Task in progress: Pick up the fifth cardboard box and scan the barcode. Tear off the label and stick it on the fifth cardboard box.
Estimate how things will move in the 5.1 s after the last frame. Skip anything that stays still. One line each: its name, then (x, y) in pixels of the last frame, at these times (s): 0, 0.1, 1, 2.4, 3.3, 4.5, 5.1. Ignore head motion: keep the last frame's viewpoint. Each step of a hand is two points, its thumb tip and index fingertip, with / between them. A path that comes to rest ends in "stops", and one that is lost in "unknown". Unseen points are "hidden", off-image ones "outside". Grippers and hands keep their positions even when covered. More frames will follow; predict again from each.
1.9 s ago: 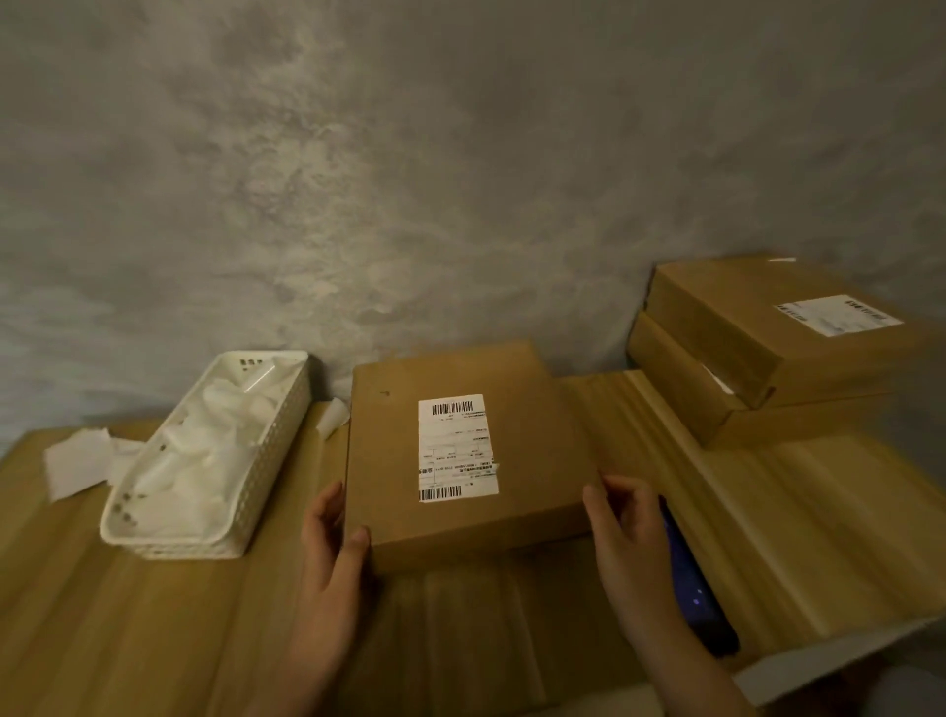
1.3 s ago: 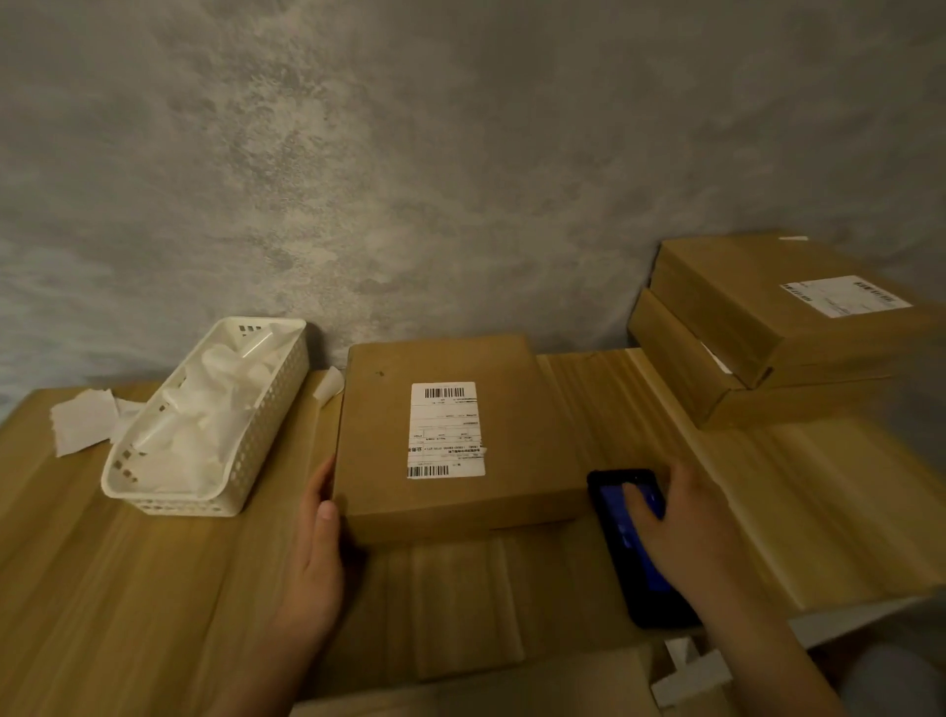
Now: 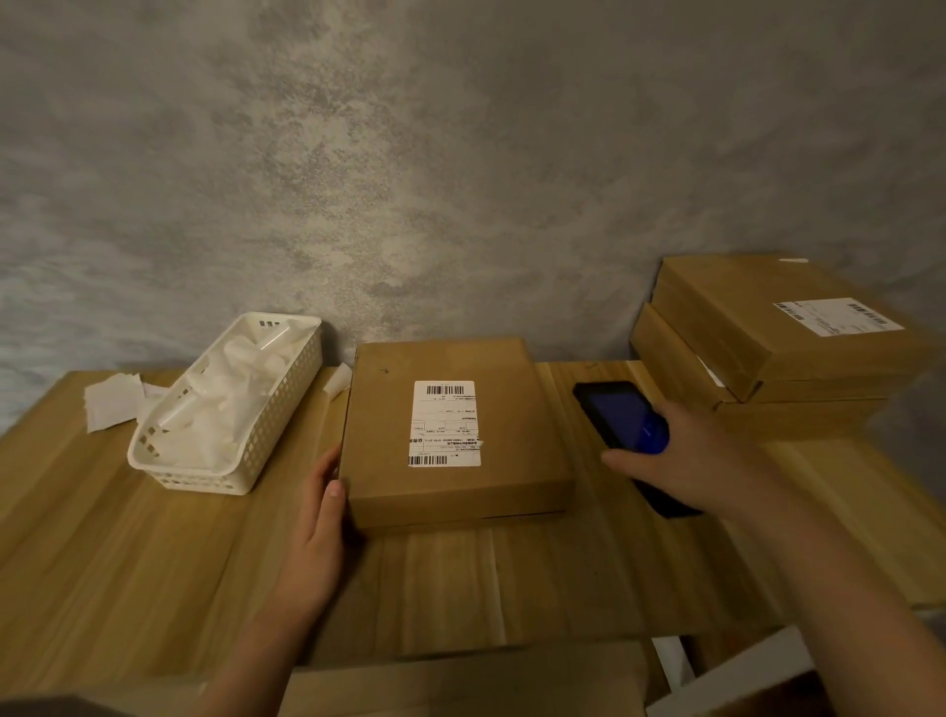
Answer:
black handheld barcode scanner: (639, 446) (613, 437) (599, 450) (611, 511) stops
white adhesive label with red print: (114, 401) (114, 401) (114, 401) (114, 401) (106, 390) (153, 360) (388, 424)
left hand: (337, 478)/(348, 440) (338, 479)/(347, 439) (336, 481)/(347, 440) (244, 504)/(249, 470) (123, 411)/(122, 412) (105, 364)/(115, 350) (334, 417)/(352, 398)
right hand: (597, 459)/(637, 444) (566, 448)/(604, 434) (555, 454)/(608, 458) (462, 417)/(465, 387) (223, 368)/(238, 349) (283, 383)/(274, 363) (420, 420)/(412, 404)

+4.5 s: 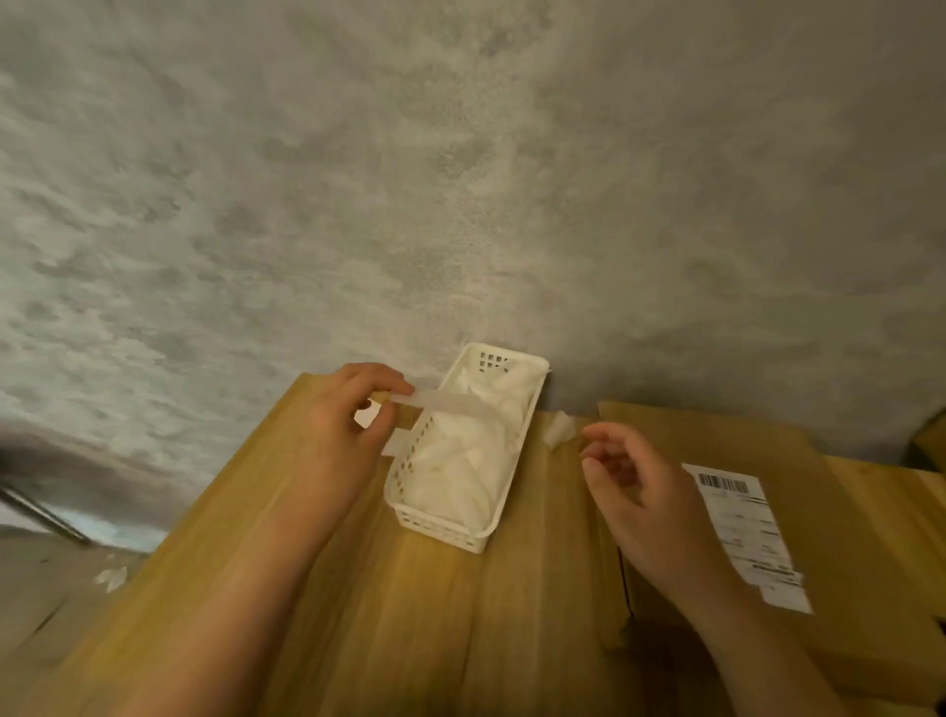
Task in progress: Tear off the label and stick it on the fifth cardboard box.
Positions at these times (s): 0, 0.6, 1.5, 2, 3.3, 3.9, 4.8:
white adhesive label with red print: (440, 404) (790, 570) (812, 636) (804, 638) (783, 603) (727, 534) (704, 509)
left hand: (396, 400)/(414, 390) (674, 530)/(713, 517) (654, 538)/(671, 564) (653, 547)/(663, 570) (739, 569)/(739, 575) (711, 578)/(719, 577) (703, 568)/(704, 575)
right hand: (582, 460)/(578, 435) (789, 559)/(772, 532) (805, 605)/(798, 589) (799, 603)/(788, 586) (747, 590)/(735, 592) (718, 585)/(717, 587) (718, 577)/(711, 584)

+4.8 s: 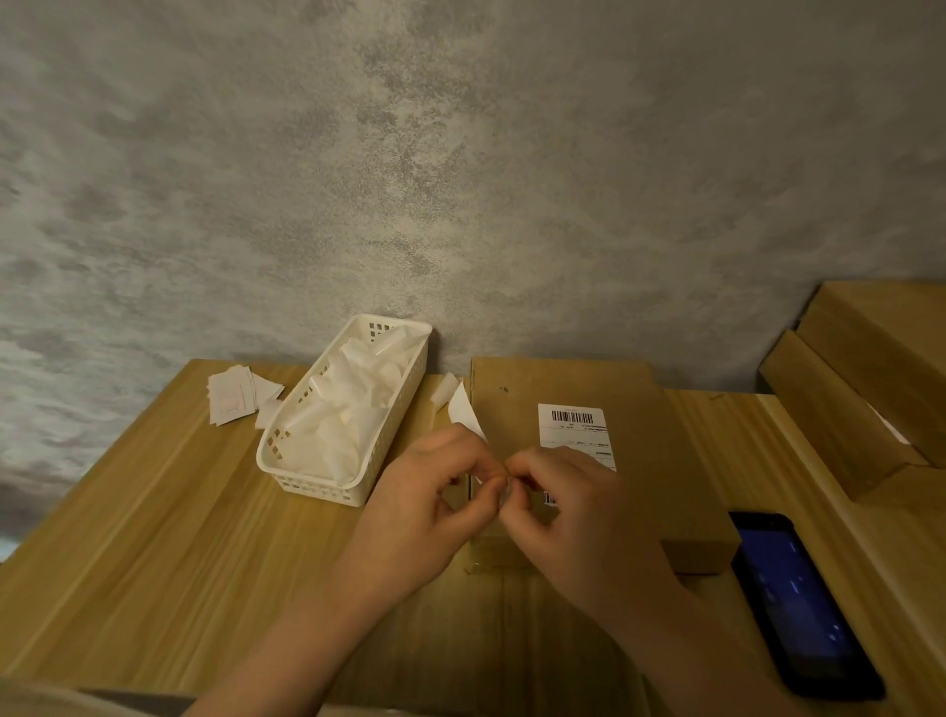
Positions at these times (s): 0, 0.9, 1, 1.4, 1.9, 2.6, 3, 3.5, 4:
white adhesive label with red print: (467, 418) (519, 404) (514, 397) (486, 388) (505, 392) (592, 431) (619, 426) (613, 362) (606, 376)
translucent label backing paper: hidden (316, 301) (336, 294) hidden hidden hidden hidden hidden hidden
left hand: (503, 477)/(505, 484) (293, 302)/(305, 307) (314, 289)/(321, 300) (358, 308)/(360, 314) (353, 294)/(358, 297) (581, 472)/(573, 456) (571, 425)/(569, 433) (576, 360)/(571, 369) (583, 372)/(568, 373)
right hand: (510, 482)/(509, 489) (541, 402)/(529, 402) (535, 392)/(521, 388) (510, 386)/(496, 381) (531, 390)/(518, 385) (597, 444)/(578, 435) (673, 431)/(672, 433) (651, 359)/(656, 376) (639, 371)/(650, 383)

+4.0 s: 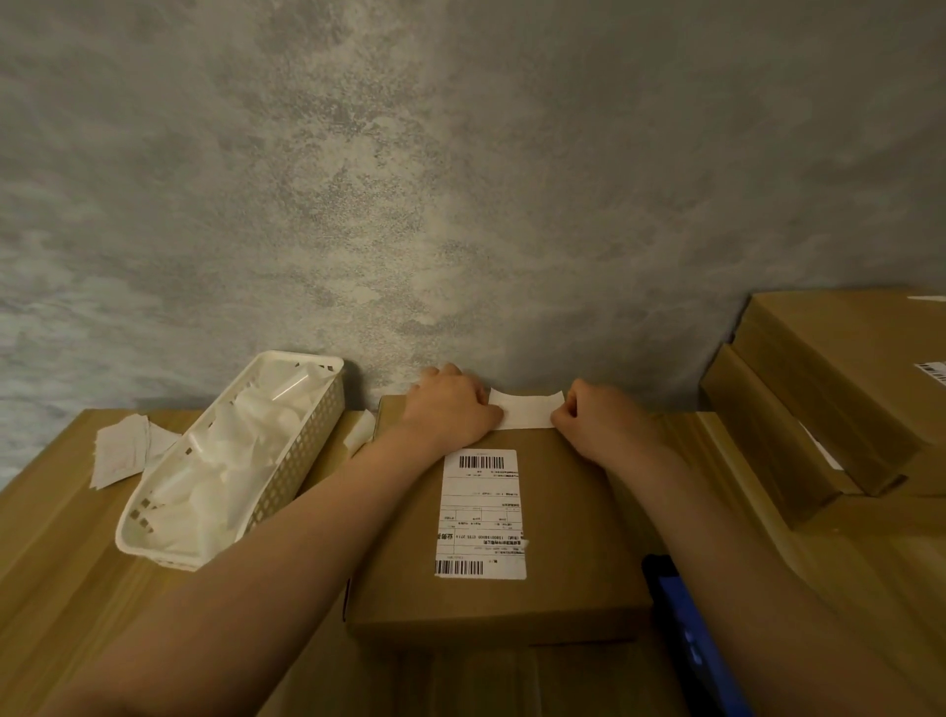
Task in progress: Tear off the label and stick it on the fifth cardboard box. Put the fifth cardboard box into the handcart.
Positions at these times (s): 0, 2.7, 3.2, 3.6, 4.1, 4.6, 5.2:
cardboard box with central shipping label: (498, 516) hidden hidden hidden outside outside outside
white adhesive label with red print: (525, 409) hidden hidden hidden outside outside hidden

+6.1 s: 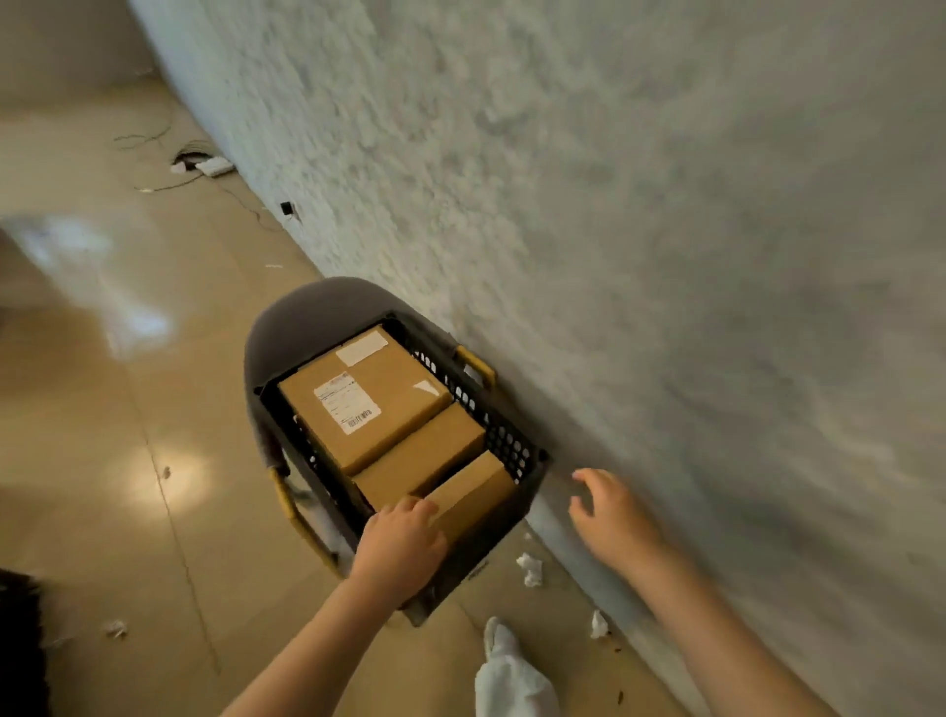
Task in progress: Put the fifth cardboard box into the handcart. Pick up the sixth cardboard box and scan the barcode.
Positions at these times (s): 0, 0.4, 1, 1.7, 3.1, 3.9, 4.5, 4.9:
left hand: (447, 524)/(443, 495) (694, 690)/(703, 646) unknown
right hand: (573, 492)/(572, 471) outside unknown

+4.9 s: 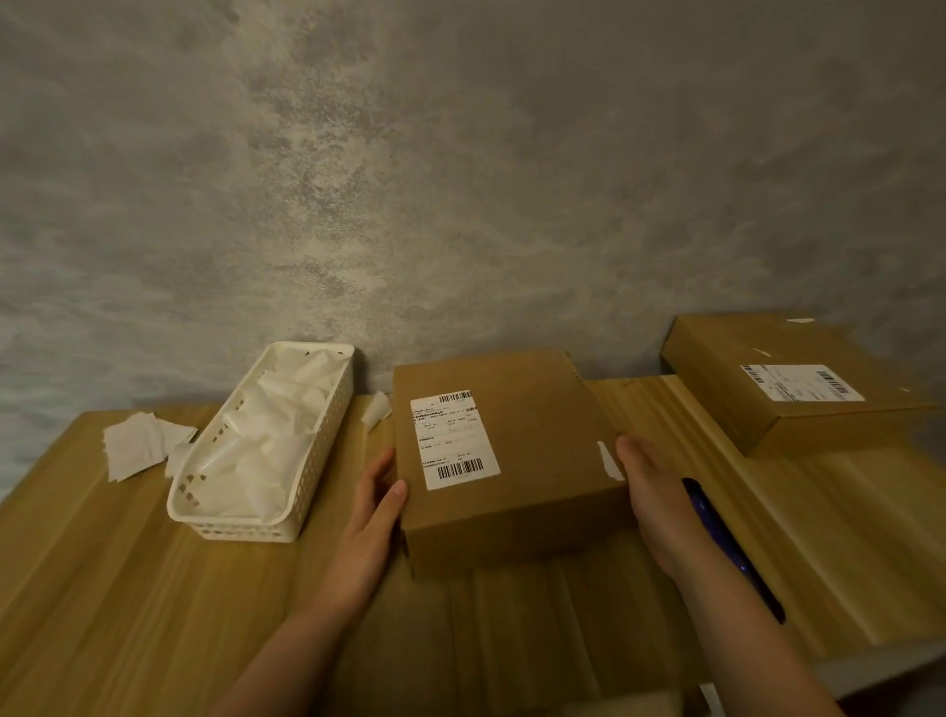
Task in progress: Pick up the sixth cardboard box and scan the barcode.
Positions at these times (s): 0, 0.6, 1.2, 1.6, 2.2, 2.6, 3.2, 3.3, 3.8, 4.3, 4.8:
black handheld barcode scanner: (732, 547) (698, 551) (692, 507) (602, 474) (584, 523) (595, 538) (605, 540) (606, 540) (608, 538) (682, 496) (693, 537)
left hand: (406, 471)/(397, 439) (397, 483)/(394, 445) (390, 485)/(395, 446) (390, 484)/(395, 446) (390, 485)/(395, 448) (392, 486)/(394, 448) (393, 485)/(395, 446) (392, 484)/(397, 447) (392, 486)/(397, 447) (391, 485)/(396, 448) (387, 479)/(400, 449)
right hand: (621, 437)/(617, 428) (637, 536)/(697, 498) (641, 506)/(682, 472) (544, 487)/(583, 452) (520, 545)/(559, 494) (529, 565)/(566, 510) (536, 568)/(569, 510) (539, 568)/(571, 512) (544, 567)/(575, 510) (627, 495)/(666, 457) (651, 540)/(692, 503)

